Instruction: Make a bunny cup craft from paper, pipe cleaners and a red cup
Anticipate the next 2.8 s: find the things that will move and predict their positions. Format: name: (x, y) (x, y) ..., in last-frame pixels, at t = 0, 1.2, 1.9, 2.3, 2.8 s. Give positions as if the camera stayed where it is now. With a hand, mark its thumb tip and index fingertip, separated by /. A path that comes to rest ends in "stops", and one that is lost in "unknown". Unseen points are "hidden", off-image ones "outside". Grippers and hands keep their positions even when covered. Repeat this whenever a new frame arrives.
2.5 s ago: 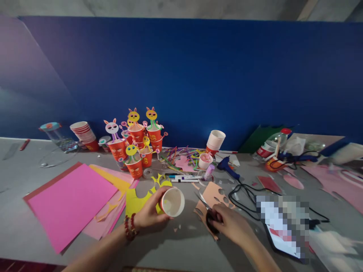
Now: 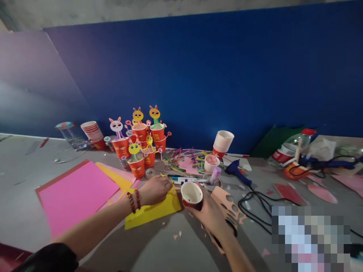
left hand: (166, 192)/(171, 190) (165, 176)/(166, 179) (169, 180)/(168, 179) (172, 185)/(168, 191) (166, 178)/(169, 177)
right hand: (189, 204)/(195, 182) (188, 209)/(191, 183) (186, 210)/(193, 181) (185, 212)/(192, 182) (188, 210)/(192, 182)

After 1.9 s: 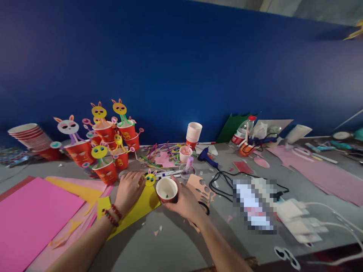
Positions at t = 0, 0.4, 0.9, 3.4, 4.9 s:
left hand: (145, 179)/(145, 178) (148, 183)/(145, 191) (141, 177)/(144, 176) (160, 152)/(159, 149) (160, 145)/(159, 142)
right hand: (165, 204)/(169, 175) (164, 206)/(169, 176) (167, 203)/(169, 175) (168, 199)/(169, 178) (170, 199)/(168, 184)

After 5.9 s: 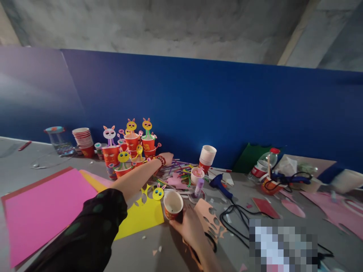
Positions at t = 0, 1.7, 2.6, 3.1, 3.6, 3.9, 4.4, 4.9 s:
red paper cup: (173, 206) (169, 194) stops
white straw: hidden (167, 215) (165, 210) (163, 215) (161, 220) (159, 217) (154, 211) (155, 212)
orange straw: hidden hidden hidden hidden hidden hidden (168, 161) (179, 159)
right hand: (175, 220)/(175, 199) (176, 189)/(176, 208) (169, 167)/(169, 163) (162, 168)/(162, 164) (155, 174)/(154, 170) (159, 167)/(158, 163) (171, 155)/(171, 156) (178, 152)/(180, 155)

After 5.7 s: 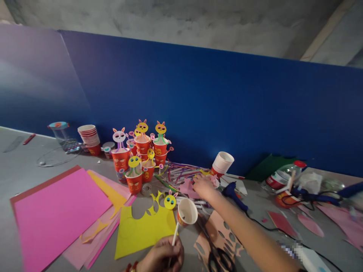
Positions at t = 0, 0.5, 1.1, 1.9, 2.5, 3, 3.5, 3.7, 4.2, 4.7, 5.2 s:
white straw: (175, 235) (175, 234) (175, 233) (175, 233) (170, 229) (160, 220) (165, 221) (170, 227) (171, 229) (176, 242) (179, 245)
small pink paper scrap: (189, 188) (183, 179) (174, 187) (170, 178) stops
bunch of green straws: hidden hidden (180, 184) (186, 173) (198, 173) (187, 230) (173, 253) (174, 262) (176, 266) (185, 257) (187, 252)
left hand: (179, 246)/(177, 256) (178, 245)/(176, 256) (177, 246)/(175, 253) (177, 245)/(177, 254) (175, 237)/(175, 250) (167, 224)/(177, 222) (173, 224)/(172, 234) (179, 231)/(178, 242) (179, 233)/(178, 251) (186, 255)/(191, 265) (190, 263)/(194, 266)
right hand: (191, 189)/(190, 183) (192, 176)/(191, 171) (179, 184)/(177, 179) (183, 173)/(182, 169) (195, 160)/(195, 165) (186, 225)/(178, 223) (185, 246)/(178, 234) (179, 229)/(181, 232) (178, 228)/(183, 239) (191, 221)/(191, 227) (197, 221)/(197, 227)

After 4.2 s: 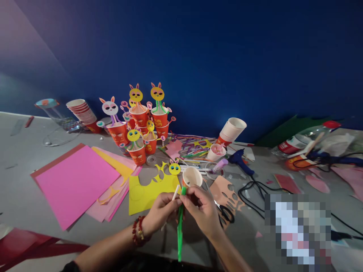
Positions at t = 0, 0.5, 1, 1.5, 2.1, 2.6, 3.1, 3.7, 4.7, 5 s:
white straw: (175, 194) (180, 204) (183, 207) (185, 214) (187, 210) (187, 215) (174, 186) (170, 181) stops
bunch of green straws: (181, 223) (189, 217) (191, 213) (194, 214) (195, 213) (192, 218) (178, 207) (174, 202) stops
single green straw: hidden hidden hidden hidden hidden hidden hidden hidden (189, 174) (180, 200)
left hand: (183, 198)/(183, 211) (190, 216)/(195, 221) (193, 222)/(198, 222) (197, 232)/(200, 231) (196, 225)/(197, 226) (201, 235)/(201, 231) (185, 194)/(187, 202) (180, 186)/(184, 195) stops
right hand: (182, 194)/(187, 202) (195, 188)/(195, 192) (201, 187)/(201, 192) (202, 187)/(203, 193) (203, 184)/(203, 189) (199, 188)/(200, 192) (193, 161)/(191, 165) unknown

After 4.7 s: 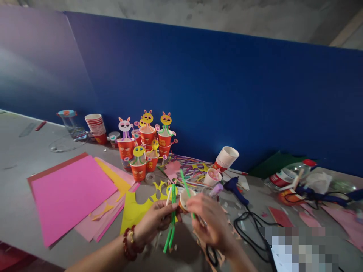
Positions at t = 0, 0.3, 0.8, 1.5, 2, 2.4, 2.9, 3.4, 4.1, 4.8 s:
white straw: (168, 198) (169, 200) (173, 210) (170, 210) (171, 213) (173, 212) (171, 190) (184, 191) (188, 205) (191, 207)
bunch of green straws: (171, 221) (172, 221) (176, 234) (175, 234) (177, 235) (178, 234) (188, 228) (188, 229) (185, 229) (184, 231)
single green straw: (188, 193) (177, 220) (177, 241) (176, 238) (174, 237) (173, 236) (168, 201) (166, 185) hidden hidden
left hand: (178, 203)/(180, 215) (177, 204)/(181, 217) (184, 216)/(184, 229) (183, 220)/(185, 231) (185, 222)/(187, 232) (185, 221)/(187, 231) (181, 195)/(173, 207) (183, 195)/(184, 204) (189, 215)/(190, 215) (191, 221)/(191, 220)
right hand: (194, 215)/(184, 210) (181, 251)/(170, 250) (184, 209)/(184, 211) (185, 203)/(184, 210) (184, 207)/(184, 211) (187, 206)/(185, 209) (198, 203)/(195, 203) (196, 205)/(193, 205) (191, 208)/(188, 210) (192, 207)/(191, 205)

